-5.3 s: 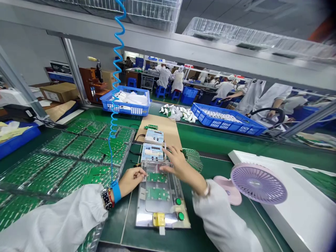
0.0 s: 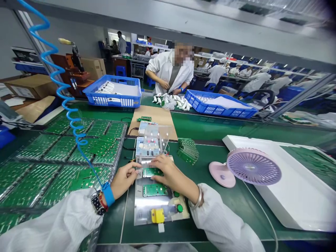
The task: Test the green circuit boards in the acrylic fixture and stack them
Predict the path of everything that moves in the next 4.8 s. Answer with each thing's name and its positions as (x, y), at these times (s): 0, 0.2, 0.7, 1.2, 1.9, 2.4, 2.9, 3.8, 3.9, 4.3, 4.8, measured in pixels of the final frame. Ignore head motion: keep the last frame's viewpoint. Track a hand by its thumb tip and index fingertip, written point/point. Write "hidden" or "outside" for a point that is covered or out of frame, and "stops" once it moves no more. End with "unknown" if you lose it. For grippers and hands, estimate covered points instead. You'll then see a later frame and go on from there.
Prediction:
green circuit board: (155, 190) (155, 190) (154, 191) (185, 160) (184, 156) (184, 156) (184, 155) (189, 160) stops
green circuit board: hidden hidden hidden hidden (82, 176) (86, 186) (88, 181) (154, 178) (153, 175) (153, 175) (158, 172)
green circuit board: hidden hidden hidden hidden hidden (87, 185) (88, 181) (155, 176) (155, 174) (155, 173) (159, 170)
left hand: (140, 172)/(142, 169) (139, 171)/(142, 169) (139, 170)/(140, 170) (138, 171)/(140, 172) (89, 175)/(91, 166) (80, 189)/(85, 180) (84, 184)/(87, 177) (145, 178)/(147, 171) (145, 181)/(147, 170) (145, 179)/(147, 170) (146, 178)/(146, 166)
right hand: (152, 178)/(147, 167) (152, 177)/(149, 169) (155, 196)/(150, 190) (189, 164)/(184, 161) (189, 161)/(187, 157) (189, 161)/(187, 158) (190, 163)/(186, 159) (160, 181)/(158, 170) (160, 182)/(158, 169) (160, 183)/(159, 169) (164, 178)/(163, 169)

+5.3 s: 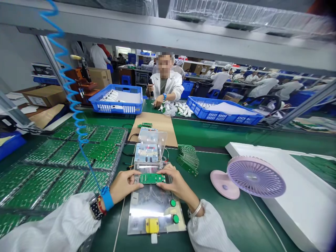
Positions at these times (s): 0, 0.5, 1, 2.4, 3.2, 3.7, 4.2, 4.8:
green circuit board: (153, 178) (153, 178) (166, 166) (151, 197) stops
left hand: (143, 184)/(141, 175) (143, 184)/(141, 175) (142, 184)/(141, 175) (138, 176)/(138, 171) (139, 203)/(140, 193) (140, 201)/(140, 190) (141, 183)/(141, 174) (141, 183)/(141, 175)
right hand: (157, 184)/(156, 175) (156, 184)/(156, 175) (168, 172)/(166, 164) (154, 206)/(152, 191) (163, 204)/(161, 194) (166, 195)/(163, 189) (163, 181)/(159, 176) (164, 180)/(159, 176)

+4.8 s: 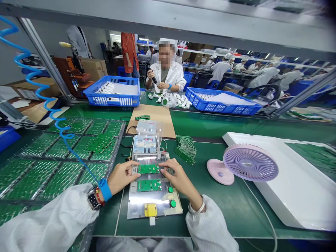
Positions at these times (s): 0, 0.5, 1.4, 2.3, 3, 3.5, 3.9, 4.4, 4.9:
clear acrylic fixture lid: (151, 138) (152, 138) (149, 179) stops
left hand: (139, 173)/(139, 165) (133, 167)/(133, 160) (129, 159)/(131, 159) (129, 160)/(133, 162) (129, 160)/(133, 163) (130, 160)/(133, 163) (130, 160)/(133, 163) (130, 160)/(133, 160) (132, 163)/(133, 158)
right hand: (161, 169)/(157, 166) (163, 136)/(164, 123) (171, 194)/(158, 189) (136, 199)/(150, 198) (150, 149)/(148, 129) (150, 152)/(149, 130) (151, 146)/(151, 134) (159, 141)/(157, 143) (157, 142)/(156, 143)

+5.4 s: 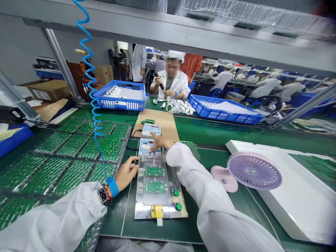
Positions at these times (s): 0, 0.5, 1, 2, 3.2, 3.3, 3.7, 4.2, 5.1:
right hand: (150, 153)/(150, 133) (150, 154)/(150, 133) (164, 144)/(165, 147) (170, 151)/(169, 153) stops

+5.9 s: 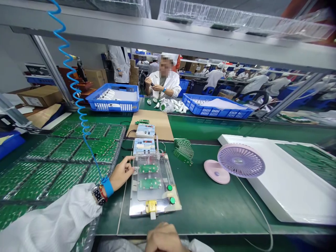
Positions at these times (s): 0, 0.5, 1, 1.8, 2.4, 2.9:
clear acrylic fixture lid: (150, 178) (151, 173) (149, 140) stops
green circuit board: (150, 183) (150, 183) (150, 183) (150, 183) (148, 182) (182, 161)
right hand: outside (163, 186)/(161, 184) (159, 143)/(163, 135) (147, 175)/(146, 169) (151, 189)/(149, 182) (183, 163)/(179, 162)

